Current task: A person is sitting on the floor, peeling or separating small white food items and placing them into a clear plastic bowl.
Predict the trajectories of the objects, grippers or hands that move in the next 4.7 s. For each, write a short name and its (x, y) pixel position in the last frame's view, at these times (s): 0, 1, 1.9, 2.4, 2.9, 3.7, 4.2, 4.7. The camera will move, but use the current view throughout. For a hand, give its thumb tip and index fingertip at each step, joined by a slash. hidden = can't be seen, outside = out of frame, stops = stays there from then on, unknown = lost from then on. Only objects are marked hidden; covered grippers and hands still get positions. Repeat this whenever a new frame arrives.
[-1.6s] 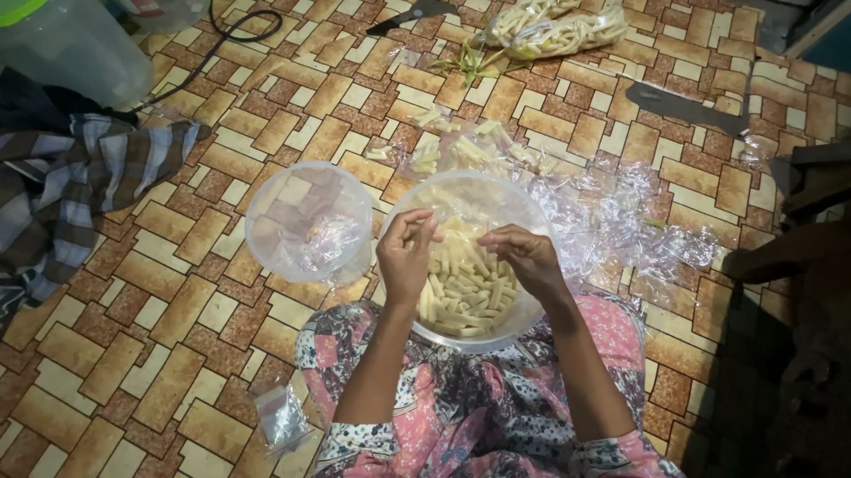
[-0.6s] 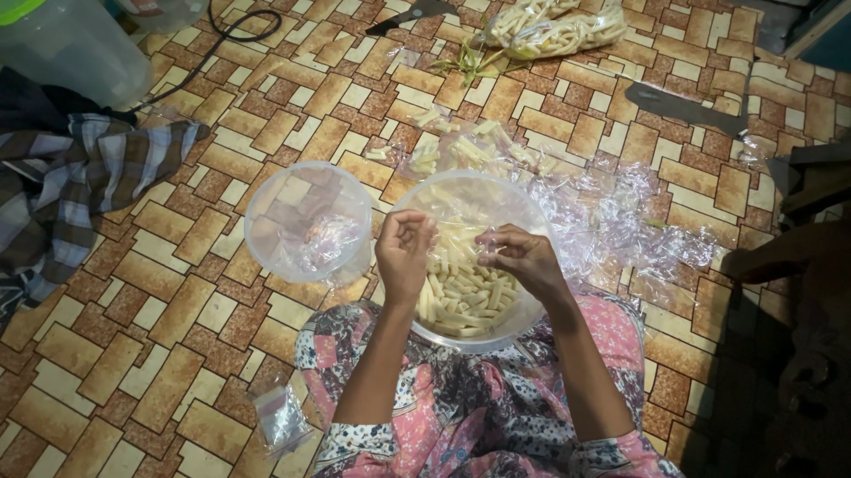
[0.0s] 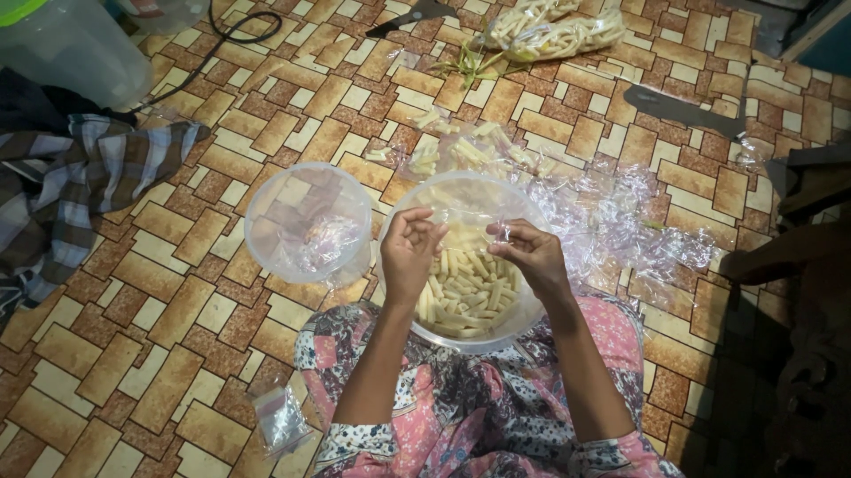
small clear plastic bag: (467, 226) (467, 231) (469, 240) stops
left hand: (442, 225)/(427, 212) (451, 233)/(439, 221) (475, 250)/(463, 224) (460, 239)/(460, 228) (476, 258)/(469, 231) (465, 241)/(462, 236) (451, 234)/(445, 223) (474, 253)/(466, 234)
right hand: (486, 251)/(491, 232) (484, 257)/(486, 229) (475, 262)/(479, 236) (480, 267)/(475, 254) (486, 262)/(474, 250) (482, 261)/(473, 248) (489, 259)/(476, 257) (489, 256)/(476, 247)

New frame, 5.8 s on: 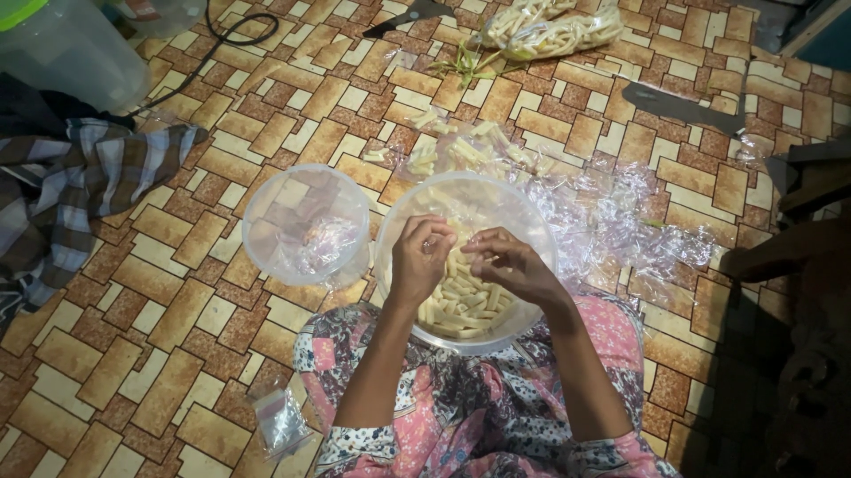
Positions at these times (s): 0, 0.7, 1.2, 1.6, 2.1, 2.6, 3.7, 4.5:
left hand: (455, 235)/(451, 232) (470, 252)/(466, 233) (464, 244)/(455, 222) (470, 250)/(462, 225) (468, 247)/(462, 232) (467, 245)/(461, 230) stops
right hand: (471, 271)/(465, 250) (479, 253)/(470, 257) (484, 247)/(470, 242) (485, 254)/(475, 259) (481, 255)/(470, 248) (473, 264)/(470, 251) (471, 273)/(467, 251) (469, 274)/(471, 263)

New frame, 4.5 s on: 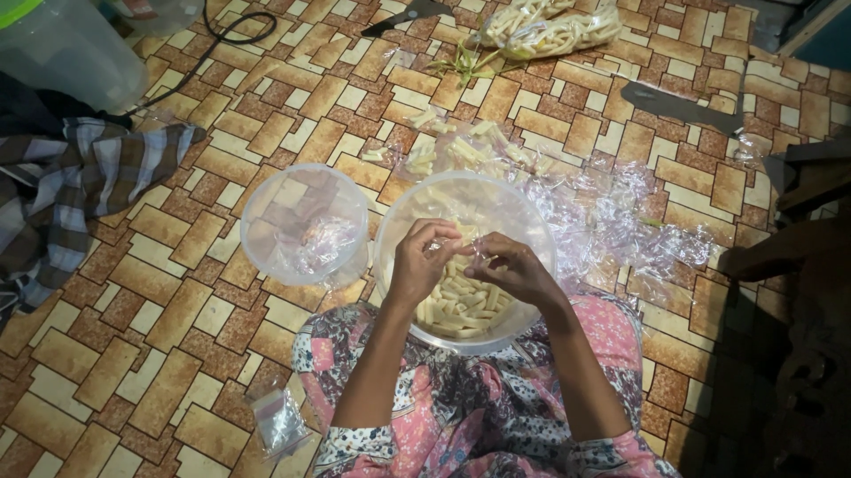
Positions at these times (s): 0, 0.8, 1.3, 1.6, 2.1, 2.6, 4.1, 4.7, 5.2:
left hand: (462, 241)/(457, 233) (452, 235)/(451, 232) (452, 236)/(451, 234) (448, 231)/(448, 230) (444, 226)/(444, 227) (446, 230)/(444, 231) (434, 229)/(433, 228) stops
right hand: (468, 274)/(470, 263) (468, 269)/(465, 259) (469, 270)/(469, 241) (467, 270)/(468, 242) (483, 233)/(478, 223) (467, 262)/(476, 240) (474, 277)/(464, 265) (461, 265)/(473, 263) (458, 265)/(469, 257)

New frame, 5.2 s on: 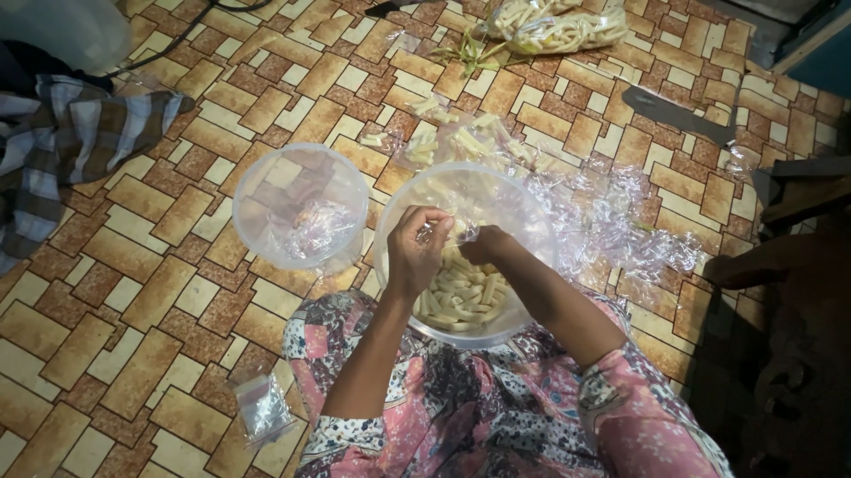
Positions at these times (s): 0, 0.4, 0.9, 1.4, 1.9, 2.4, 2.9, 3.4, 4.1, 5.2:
small clear plastic bag: (463, 230) (461, 207) (464, 211) (466, 212) (473, 226) (472, 228) (470, 228) stops
pale yellow food stick: hidden (487, 198) (492, 200) (488, 207) (478, 225) (473, 226) (470, 227) (475, 220) (478, 213) (464, 222)
left hand: (449, 218)/(446, 216) (448, 212)/(444, 212) (454, 219)/(450, 213) (456, 223)/(453, 217) (467, 231)/(462, 224) (467, 233)/(457, 223) (467, 233)/(456, 226) (461, 237)/(454, 224) (442, 214)/(441, 210) (461, 230)/(454, 211)
right hand: (457, 256)/(468, 249) (493, 205)/(484, 187) (503, 204)/(505, 192) (498, 214)/(498, 200) (491, 230)/(492, 215) (488, 233)/(489, 220) (482, 244)/(480, 222) (495, 218)/(496, 215) (504, 208)/(502, 205) (495, 217)/(495, 214)

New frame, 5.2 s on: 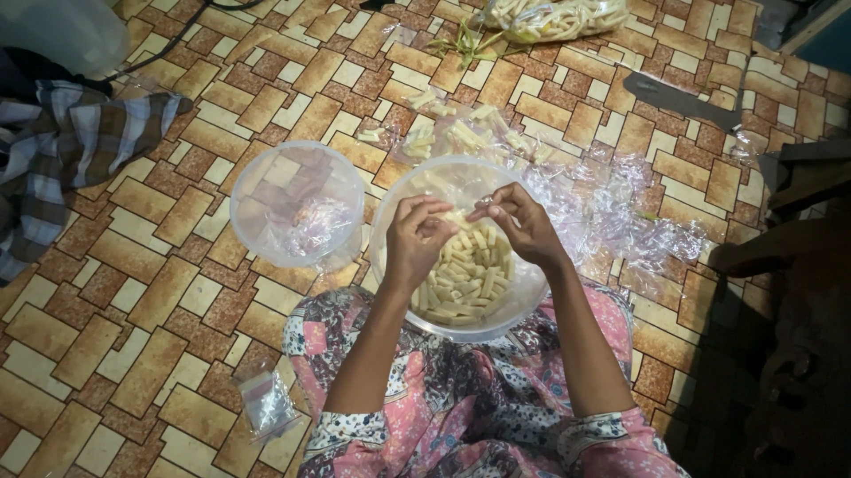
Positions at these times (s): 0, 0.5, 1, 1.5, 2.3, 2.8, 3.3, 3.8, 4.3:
right hand: (490, 210)/(489, 207) (487, 216)/(485, 214) (482, 221)/(480, 218) (482, 220)/(477, 212) (479, 232)/(482, 215) (478, 237)/(480, 208) (488, 218)/(491, 187) (472, 209)/(467, 196) (460, 247)/(465, 237)

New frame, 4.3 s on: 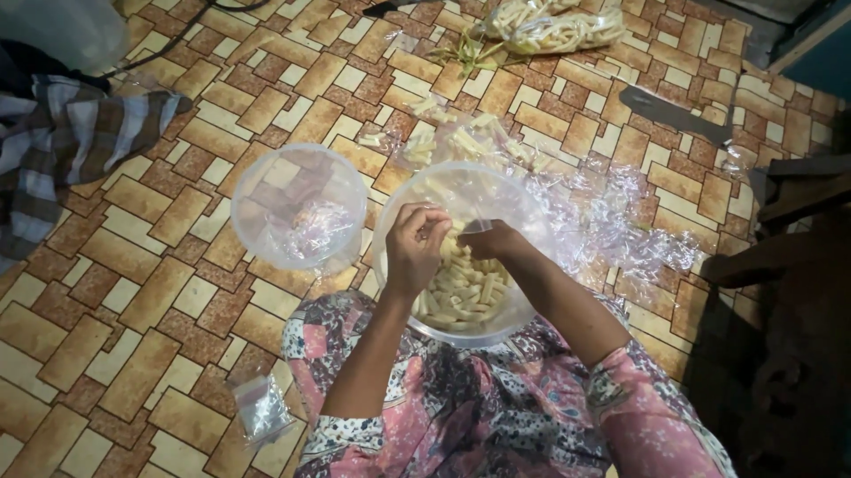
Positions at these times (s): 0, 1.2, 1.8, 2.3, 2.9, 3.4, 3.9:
right hand: (461, 255)/(466, 244) (482, 257)/(478, 248) (469, 254)/(474, 234) (464, 240)/(477, 235) (465, 237)/(480, 229) (473, 245)/(478, 231) (503, 210)/(498, 196)

